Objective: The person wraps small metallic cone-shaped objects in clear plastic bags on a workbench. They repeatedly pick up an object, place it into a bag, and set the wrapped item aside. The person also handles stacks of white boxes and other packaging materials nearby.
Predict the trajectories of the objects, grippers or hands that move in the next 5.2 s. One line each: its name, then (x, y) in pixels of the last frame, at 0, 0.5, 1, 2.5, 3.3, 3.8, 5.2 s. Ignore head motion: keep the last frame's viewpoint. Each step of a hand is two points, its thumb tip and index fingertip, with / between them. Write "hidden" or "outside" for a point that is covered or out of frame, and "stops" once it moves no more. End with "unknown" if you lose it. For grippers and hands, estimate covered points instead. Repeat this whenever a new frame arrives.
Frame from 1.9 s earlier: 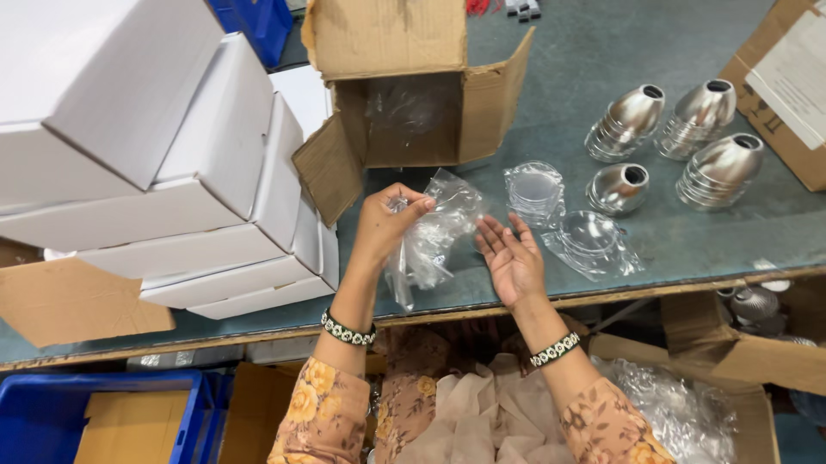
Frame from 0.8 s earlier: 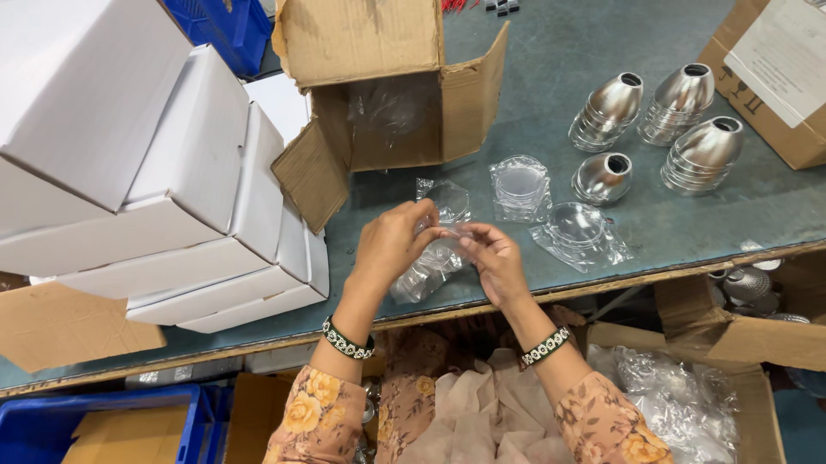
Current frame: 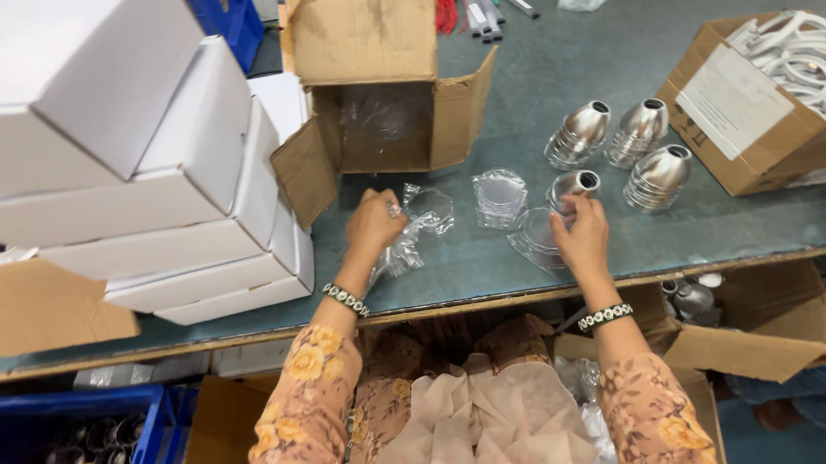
bunch of crumpled clear plastic bags: (395, 253) (409, 238) (413, 235) (434, 289) (428, 288) (435, 296) (372, 381)
clear plastic disc bag: (430, 209) (437, 211) (432, 222) (451, 228) (441, 229) (445, 238) hidden
left hand: (402, 217)/(395, 209) (435, 225)/(420, 181) (420, 207)/(415, 203) (417, 230)/(415, 235) (404, 227)/(407, 235) (412, 229)/(412, 237) (383, 333)/(393, 329)
right hand: (553, 216)/(565, 197) (456, 254)/(451, 249) (449, 252)/(447, 250) (483, 239)/(494, 223) (470, 251)/(469, 245) (475, 254)/(466, 249) (455, 351)/(453, 337)

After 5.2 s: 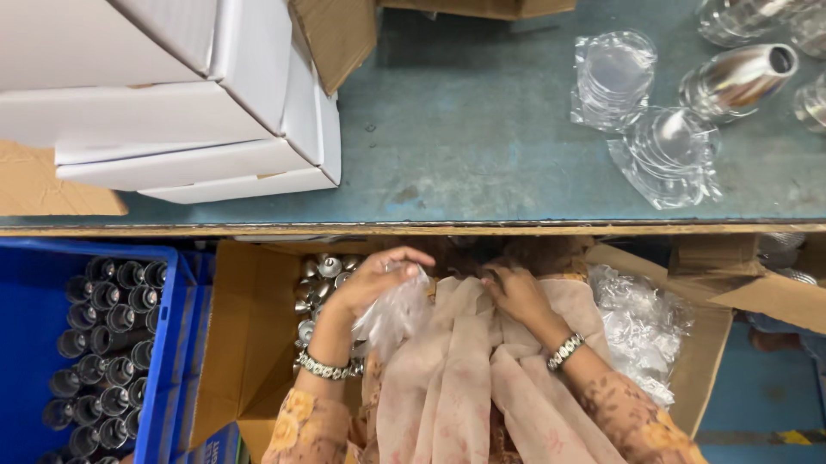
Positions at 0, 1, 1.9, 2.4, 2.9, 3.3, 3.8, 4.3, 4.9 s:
bunch of crumpled clear plastic bags: (392, 313) hidden (573, 307) (620, 350) (623, 328) (639, 330) hidden hidden hidden
left hand: (412, 263)/(423, 257) (392, 194)/(400, 193) (551, 288)/(562, 291) (610, 339)/(611, 337) (633, 334)/(637, 329) (623, 344)/(625, 340) (597, 334)/(590, 340) (540, 160)/(523, 136) outside
right hand: (485, 282)/(485, 265) (459, 252)/(468, 241) (577, 298)/(573, 291) (626, 349)/(612, 348) (646, 325)/(618, 341) (642, 335)/(635, 330) (623, 318)/(618, 308) (554, 224)/(552, 227) (505, 197)/(514, 196)

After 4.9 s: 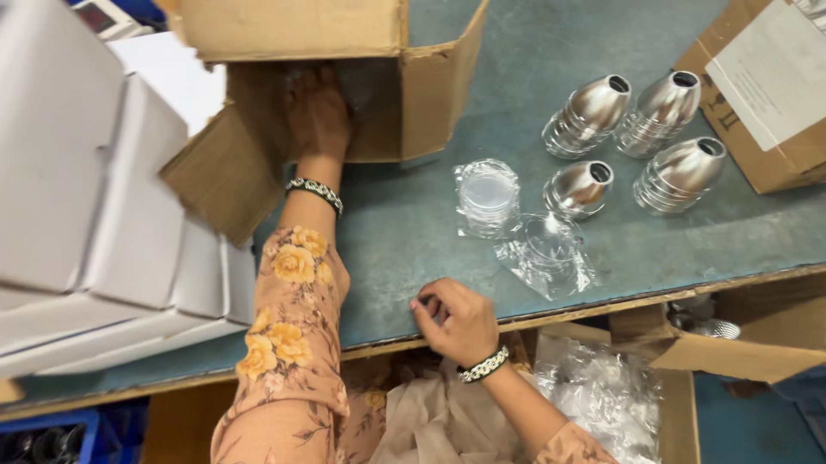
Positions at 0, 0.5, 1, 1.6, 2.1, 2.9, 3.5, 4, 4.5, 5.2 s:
pile of bagged clear discs: (351, 93) (345, 101) (352, 177) (354, 293) (347, 288) stops
small stack of bagged clear discs: hidden hidden hidden hidden hidden (472, 253) (443, 285) (484, 260) (484, 252) (490, 249)
left hand: (337, 98)/(323, 70) (309, 91)/(311, 97) (320, 205)/(325, 181) (374, 332)/(345, 286) (375, 288)/(359, 264) (348, 320)/(311, 285) (381, 290)/(360, 256) (367, 274)/(354, 254) (369, 233)/(362, 235) (380, 255)/(387, 247)
right hand: (417, 301)/(425, 299) (413, 306)/(424, 301) (422, 309)/(428, 304) (424, 309)/(431, 289) (422, 307)/(435, 268) (480, 274)/(495, 250) (461, 283)/(454, 282) (508, 261)/(498, 256) (507, 256)/(501, 258) (509, 257)/(507, 245)

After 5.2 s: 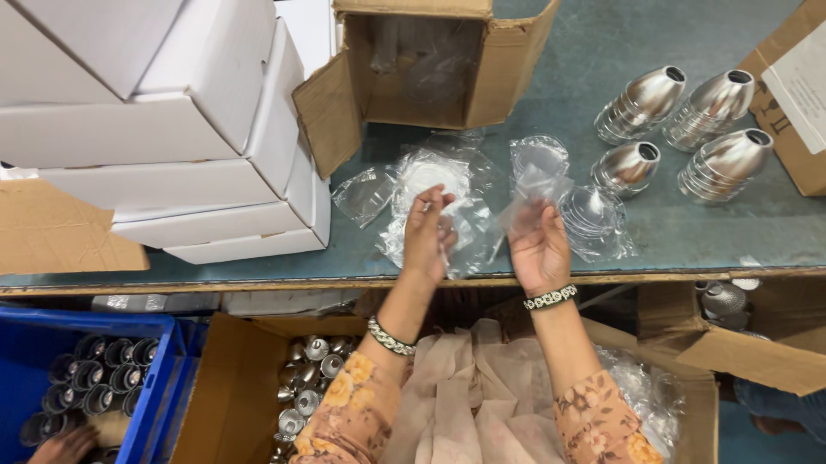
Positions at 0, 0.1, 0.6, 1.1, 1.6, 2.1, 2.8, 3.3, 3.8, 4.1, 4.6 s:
small stack of bagged clear discs: (532, 206) (532, 213) (512, 217) (513, 201) (477, 208) (476, 215) (478, 214) (486, 207) (485, 208) (478, 208) (485, 207)
left hand: (438, 195)/(443, 192) (418, 189)/(423, 184) (483, 191)/(483, 170) (404, 244)/(367, 210) (401, 213)/(380, 194) (386, 183)/(386, 180) (398, 245)/(365, 216) (424, 296)/(410, 249) (459, 215)/(447, 215) (470, 209)/(442, 200) (439, 193)/(419, 170)
right hand: (549, 214)/(548, 205) (543, 214)/(547, 201) (531, 220)/(524, 196) (535, 208)/(541, 202) (490, 206)/(482, 198) (489, 209)/(483, 202) (492, 208)/(491, 191) (502, 207)/(496, 197) (504, 205)/(493, 190) (514, 213)/(486, 192) (482, 216)/(490, 195)

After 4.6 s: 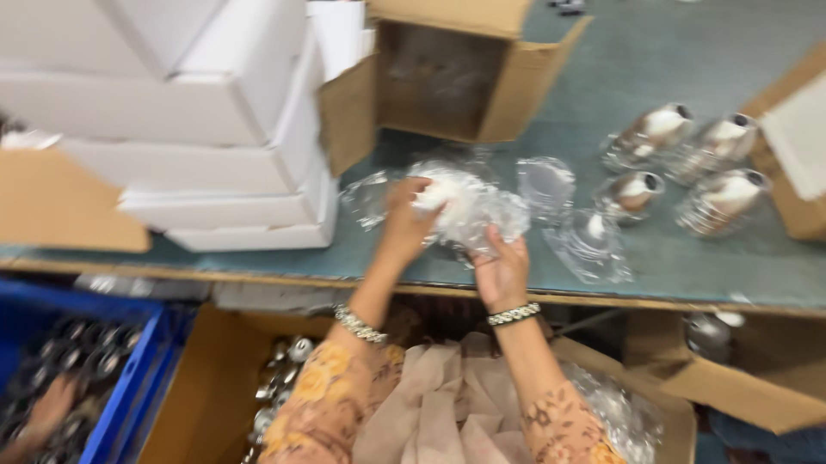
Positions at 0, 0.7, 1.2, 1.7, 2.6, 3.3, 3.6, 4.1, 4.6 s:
clear plastic disc in a bag: (370, 198) (420, 180) (452, 197) hidden hidden hidden hidden hidden hidden
left hand: (452, 200)/(434, 177) (400, 185)/(396, 185) (425, 198)/(418, 194) (459, 250)/(438, 243) (493, 195)/(488, 187) (445, 205)/(441, 198) (448, 203)/(440, 193) (481, 195)/(474, 194) (516, 176)/(499, 179)
right hand: (491, 227)/(500, 208) (498, 228)/(502, 210) (500, 229)/(500, 211) (508, 226)/(504, 212) (519, 225)/(505, 212) (503, 230)/(508, 210) (511, 227)/(510, 211) (518, 229)/(510, 214) (550, 220)/(510, 203)

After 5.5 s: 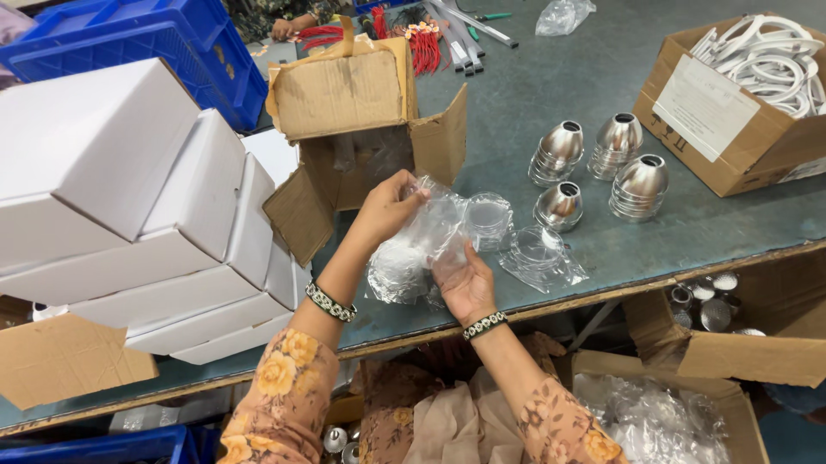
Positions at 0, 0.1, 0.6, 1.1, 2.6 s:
bunch of clear bags with discs: (432, 217) (436, 220) (398, 183) (444, 229) (428, 240)
left hand: (429, 196)/(417, 198) (425, 193)/(416, 195) (368, 159)/(365, 162) (438, 206)/(427, 204) (430, 235)/(425, 231)

